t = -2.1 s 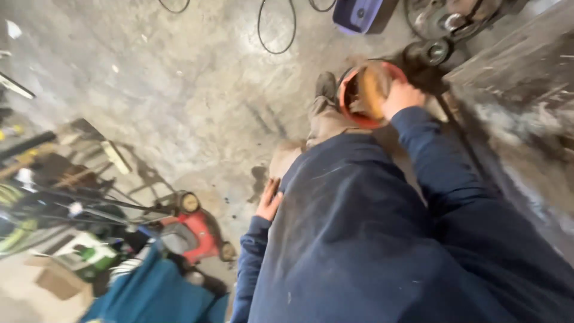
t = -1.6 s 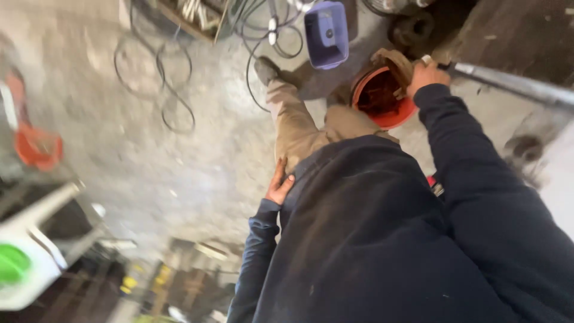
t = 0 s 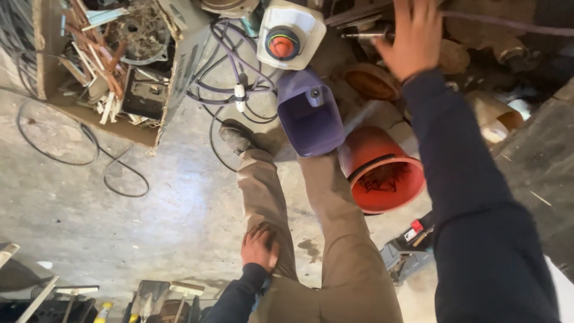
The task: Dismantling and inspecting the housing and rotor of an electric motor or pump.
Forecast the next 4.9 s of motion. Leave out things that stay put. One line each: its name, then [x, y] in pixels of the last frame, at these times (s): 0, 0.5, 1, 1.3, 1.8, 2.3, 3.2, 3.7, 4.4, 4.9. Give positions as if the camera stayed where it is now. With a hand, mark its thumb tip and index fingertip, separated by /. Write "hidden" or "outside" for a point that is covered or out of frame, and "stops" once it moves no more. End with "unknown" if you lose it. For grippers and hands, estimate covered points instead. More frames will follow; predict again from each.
silver rotor assembly with brass impeller: hidden hidden [357, 32] [345, 162] [230, 290] [215, 289] [217, 273] [128, 281] outside outside
rotor assembly with rusty orange impeller: [229, 5] [229, 5] [229, 5] [229, 5] [229, 5] [229, 5] outside outside [239, 239] outside
left hand: [276, 243]/[274, 233] [279, 242]/[277, 233] [284, 236]/[281, 227] [268, 237]/[260, 224] [211, 308]/[217, 255] outside/[205, 266] [235, 307]/[199, 279] unknown
right hand: [376, 35]/outside [365, 16]/outside [361, 90]/[359, 47] [329, 196]/[350, 160] outside/[251, 277] outside/[220, 272] outside outside [248, 206]/[280, 190] outside/[253, 315]

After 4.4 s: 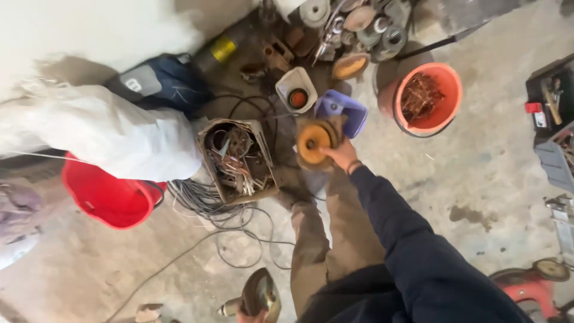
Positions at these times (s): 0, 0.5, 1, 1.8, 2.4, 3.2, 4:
silver rotor assembly with brass impeller: [255, 298] [245, 311] [365, 245] [472, 208] [556, 229] [469, 299] [453, 264]
rotor assembly with rusty orange impeller: [317, 144] [431, 275] [483, 321] [559, 281] outside outside outside
left hand: [267, 300]/[245, 287] [259, 312]/[229, 305] [377, 261]/[348, 235] [481, 226]/[456, 204] [572, 245]/[537, 221] [483, 302]/[452, 304] [472, 268]/[437, 264]
right hand: [320, 145]/[332, 130] [415, 266]/[433, 257] outside/[460, 317] [544, 307]/[548, 314] outside outside outside

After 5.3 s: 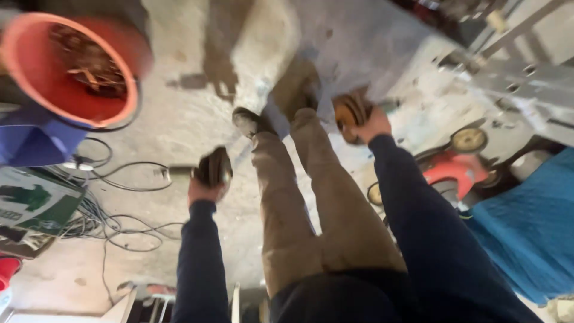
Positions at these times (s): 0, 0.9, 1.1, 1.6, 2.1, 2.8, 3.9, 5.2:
silver rotor assembly with brass impeller: [208, 170] [219, 81] [219, 86] [231, 86] [290, 122] [284, 115] [281, 103] [272, 166]
rotor assembly with rusty orange impeller: [354, 115] [315, 62] [314, 65] [328, 65] stops
left hand: [225, 183]/[200, 173] [228, 101]/[211, 80] [226, 104]/[208, 82] [239, 99]/[218, 83] [282, 132]/[279, 128] [274, 119]/[272, 122] [271, 111]/[274, 118] [237, 241]/[235, 226]
right hand: [349, 128]/[371, 110] [320, 76]/[328, 56] [321, 77]/[327, 58] [315, 102]/[318, 92] [301, 108]/[303, 108] [293, 105]/[305, 108] [287, 96]/[299, 87] [376, 212]/[380, 196]

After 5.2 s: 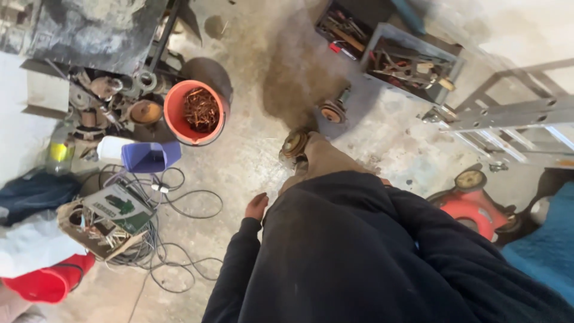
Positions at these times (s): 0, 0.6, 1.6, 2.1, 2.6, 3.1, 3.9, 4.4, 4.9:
left hand: [269, 198]/[268, 193] [252, 170]/[250, 167] [216, 23]/[219, 26] outside outside outside outside outside outside
right hand: [360, 168]/[364, 164] [344, 137]/[341, 128] outside outside outside outside outside outside outside

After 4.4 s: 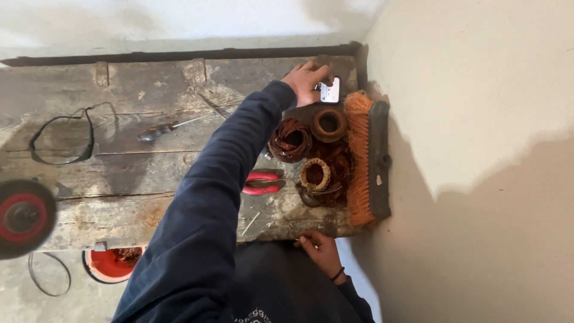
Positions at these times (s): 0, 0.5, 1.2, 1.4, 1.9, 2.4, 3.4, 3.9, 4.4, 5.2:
black-handled screwdriver: [169, 129] [169, 129] [172, 129] [171, 127] [180, 221] [175, 198] outside outside outside outside
blue-handled screwdriver: [247, 143] [247, 143] [247, 143] [247, 143] [234, 135] [227, 176] outside outside outside outside
left hand: [317, 95]/[330, 82] [289, 89]/[302, 73] [167, 138]/[159, 128] [167, 137]/[158, 128] [178, 232]/[186, 226] [185, 206]/[171, 196] outside outside outside outside
right hand: [302, 238]/[300, 236] [302, 238]/[300, 236] [309, 229]/[307, 227] [298, 236]/[298, 231] [242, 149]/[245, 133] [241, 187]/[240, 180] outside outside outside outside

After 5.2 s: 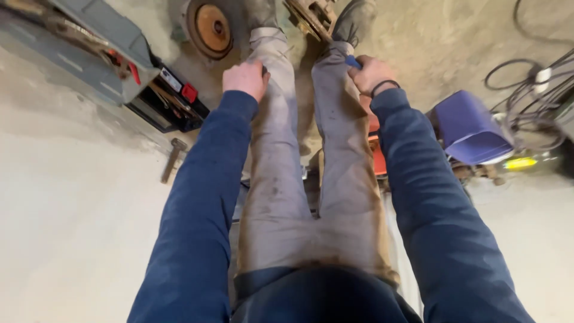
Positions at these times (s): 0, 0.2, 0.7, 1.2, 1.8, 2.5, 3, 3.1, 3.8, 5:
black-handled screwdriver: [265, 70] [278, 47] [282, 44] [286, 41] [282, 45] [283, 54] [259, 58] [269, 45] hidden hidden
blue-handled screwdriver: [351, 61] [348, 71] [329, 79] [314, 86] [314, 81] [289, 82] [289, 91] [315, 96] [230, 85] outside
left hand: [269, 78]/[257, 76] [277, 52]/[267, 48] [278, 24]/[274, 22] [284, 45]/[275, 44] [286, 48]/[273, 43] [291, 55]/[277, 54] [264, 67]/[253, 52] [268, 59]/[262, 44] outside [78, 38]/outside
right hand: [349, 71]/[357, 64] [347, 78]/[351, 73] [333, 81]/[336, 77] [318, 92]/[323, 96] [320, 78]/[314, 84] [298, 78]/[289, 87] [295, 95]/[291, 99] [315, 103]/[310, 104] [240, 88]/[222, 83] outside

